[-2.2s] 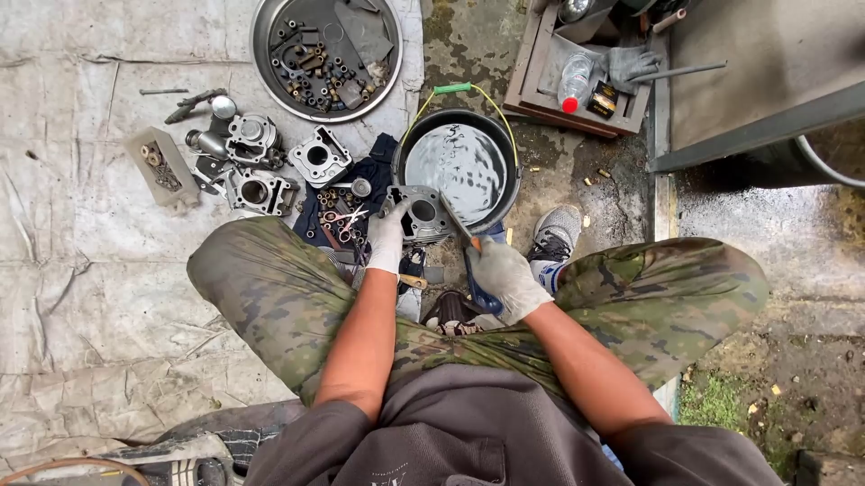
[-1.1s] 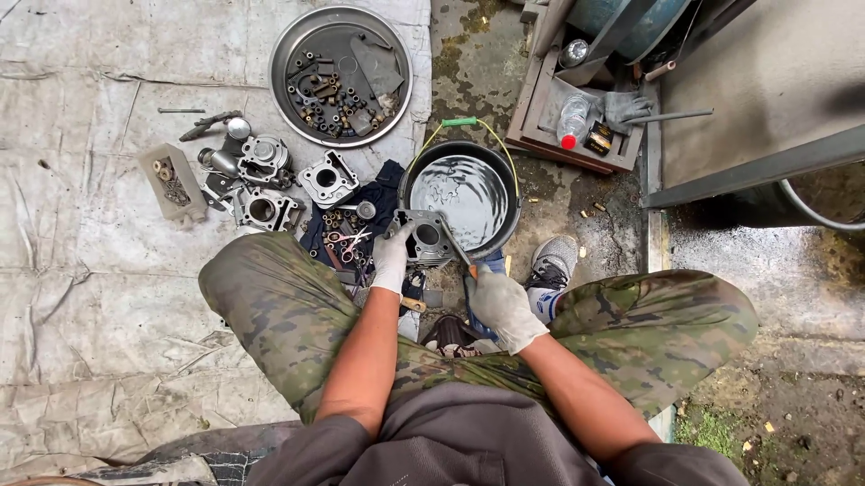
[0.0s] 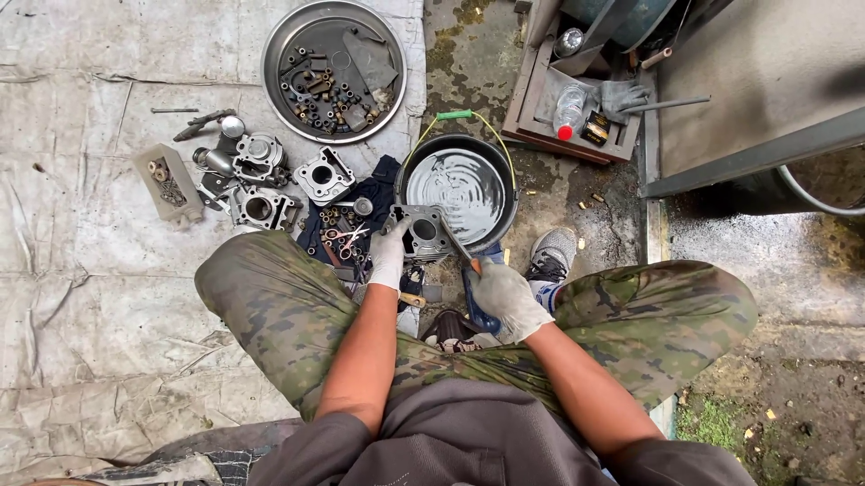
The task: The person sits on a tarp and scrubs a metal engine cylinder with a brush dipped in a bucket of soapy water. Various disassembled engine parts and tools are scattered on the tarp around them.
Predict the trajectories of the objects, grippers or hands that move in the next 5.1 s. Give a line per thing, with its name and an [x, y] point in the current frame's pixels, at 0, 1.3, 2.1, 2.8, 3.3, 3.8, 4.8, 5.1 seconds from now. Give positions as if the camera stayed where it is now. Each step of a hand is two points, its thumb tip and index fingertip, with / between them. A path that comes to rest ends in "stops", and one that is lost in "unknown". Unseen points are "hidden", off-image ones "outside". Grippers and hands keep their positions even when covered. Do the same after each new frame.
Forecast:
orange-handled scrub brush: [459, 247] [457, 233] [451, 226] [456, 239] [452, 224] [458, 260] [469, 228] [465, 227]
right hand: [468, 272]/[480, 272] [460, 257]/[470, 260] [459, 246]/[467, 258] [463, 260]/[471, 271] [461, 244]/[470, 253] [462, 275]/[468, 284] [476, 243]/[483, 250] [472, 238]/[478, 245]

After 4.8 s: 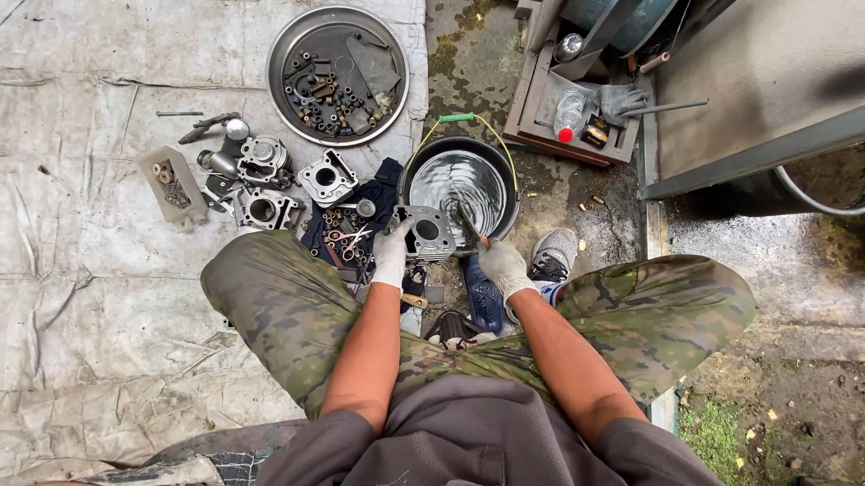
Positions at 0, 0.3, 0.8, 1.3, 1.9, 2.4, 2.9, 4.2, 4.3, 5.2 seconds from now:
orange-handled scrub brush: [472, 227] [467, 227] [454, 230] [451, 215] [451, 227] [450, 226] [453, 218] [447, 236] [442, 221] [454, 233]
right hand: [478, 241]/[485, 249] [474, 237]/[480, 244] [460, 257]/[467, 263] [456, 234]/[461, 247] [457, 251]/[464, 261] [454, 251]/[464, 259] [453, 241]/[464, 248] [450, 259]/[460, 266] [442, 243]/[451, 255] [458, 256]/[470, 264]

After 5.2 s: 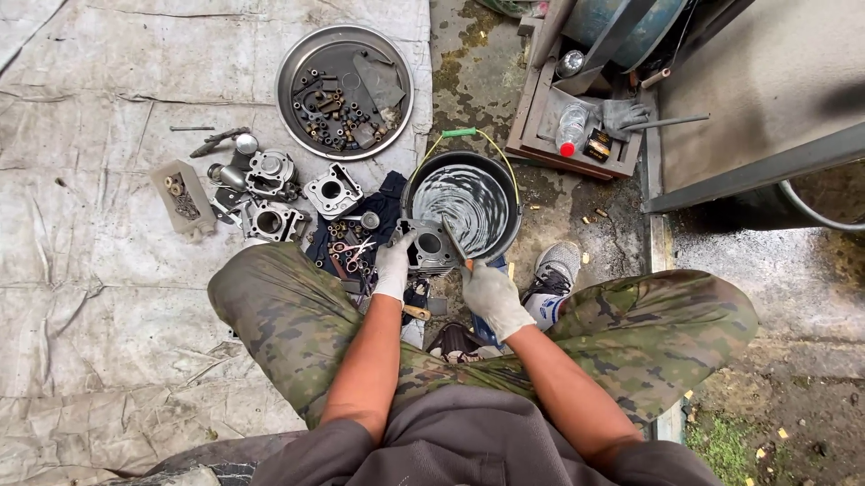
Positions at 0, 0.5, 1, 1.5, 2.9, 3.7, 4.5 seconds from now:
orange-handled scrub brush: [457, 246] [456, 239] [454, 234] [461, 249] [458, 246] [456, 251] [478, 234]
right hand: [460, 269]/[472, 277] [457, 261]/[467, 267] [456, 258]/[466, 264] [467, 271]/[476, 277] [467, 267]/[472, 273] [465, 269]/[470, 276] [482, 246]/[489, 256]

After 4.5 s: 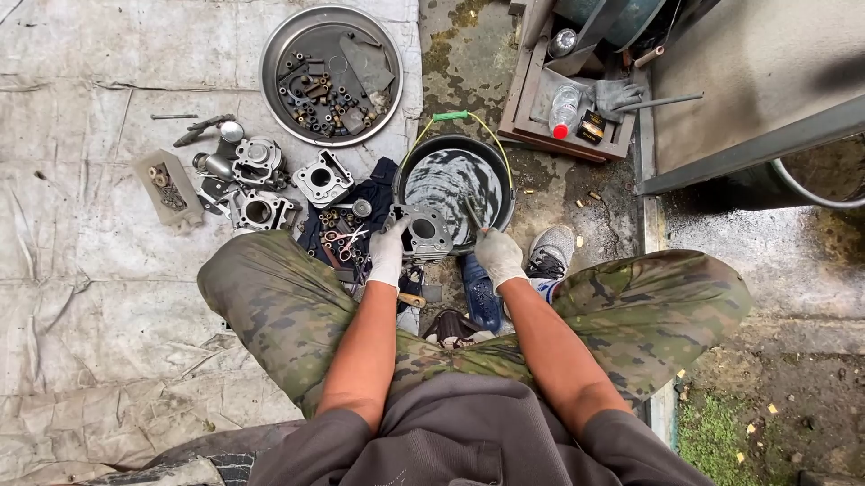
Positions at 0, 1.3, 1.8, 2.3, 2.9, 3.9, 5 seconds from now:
orange-handled scrub brush: [474, 219] [455, 231] [433, 223] [453, 225] [449, 210] [449, 219] [457, 213]
right hand: [478, 230]/[485, 241] [460, 250]/[465, 264] [443, 241]/[448, 250] [458, 242]/[463, 251] [456, 230]/[464, 239] [450, 243]/[460, 253] [463, 232]/[471, 245]

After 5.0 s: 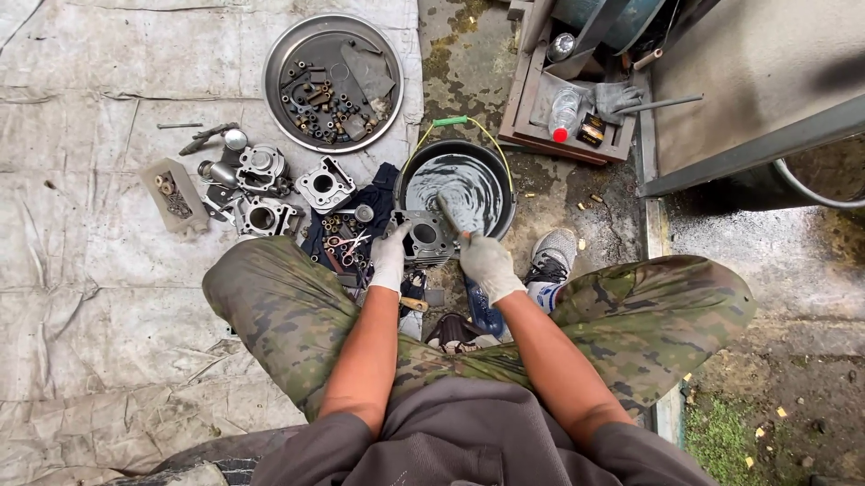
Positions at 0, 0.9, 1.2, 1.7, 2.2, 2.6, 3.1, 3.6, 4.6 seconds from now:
left hand: [412, 223]/[390, 237] [410, 219]/[392, 237] [408, 220]/[386, 232] [410, 223]/[391, 230] [408, 221]/[392, 226] [403, 218]/[393, 225] [412, 218]/[399, 222] [416, 213]/[399, 219] [417, 212]/[394, 216]
right hand: [459, 238]/[468, 250] [444, 248]/[451, 255] [451, 254]/[459, 265] [451, 245]/[459, 256] [453, 250]/[463, 260] [456, 250]/[464, 259] [458, 255]/[467, 263] [463, 248]/[471, 255] [462, 243]/[471, 250]

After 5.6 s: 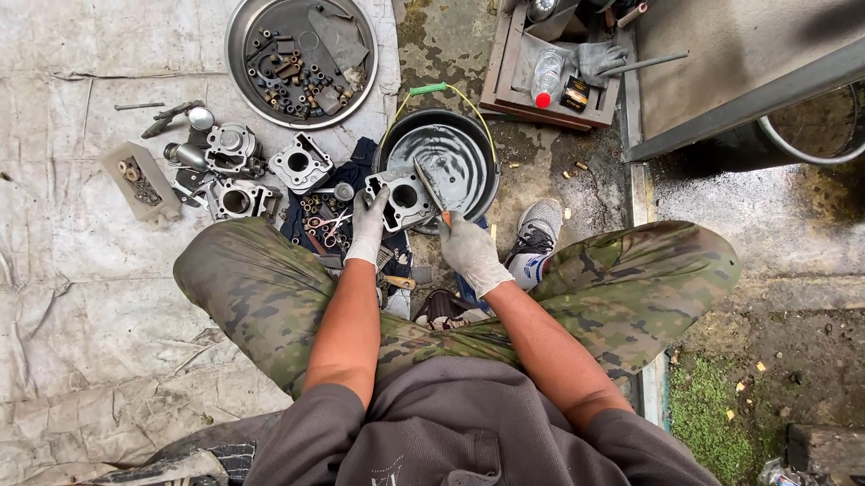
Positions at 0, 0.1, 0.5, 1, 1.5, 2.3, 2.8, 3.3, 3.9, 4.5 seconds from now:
orange-handled scrub brush: [432, 193] [433, 192] [439, 190] [440, 200] [449, 204] [445, 201] [443, 214] [435, 192] [438, 214] [433, 193]
left hand: [386, 187]/[367, 189] [392, 185]/[370, 186] [395, 183]/[369, 186] [393, 191]/[372, 192] [405, 194]/[375, 201] [394, 196]/[378, 205] stops
right hand: [440, 224]/[448, 224] [441, 224]/[450, 224] [446, 219]/[456, 222] [447, 228]/[455, 231] [458, 216]/[462, 225] [459, 225]/[465, 228] [452, 239]/[459, 246] [439, 221]/[448, 226] [447, 243]/[455, 249] [438, 220]/[447, 226]

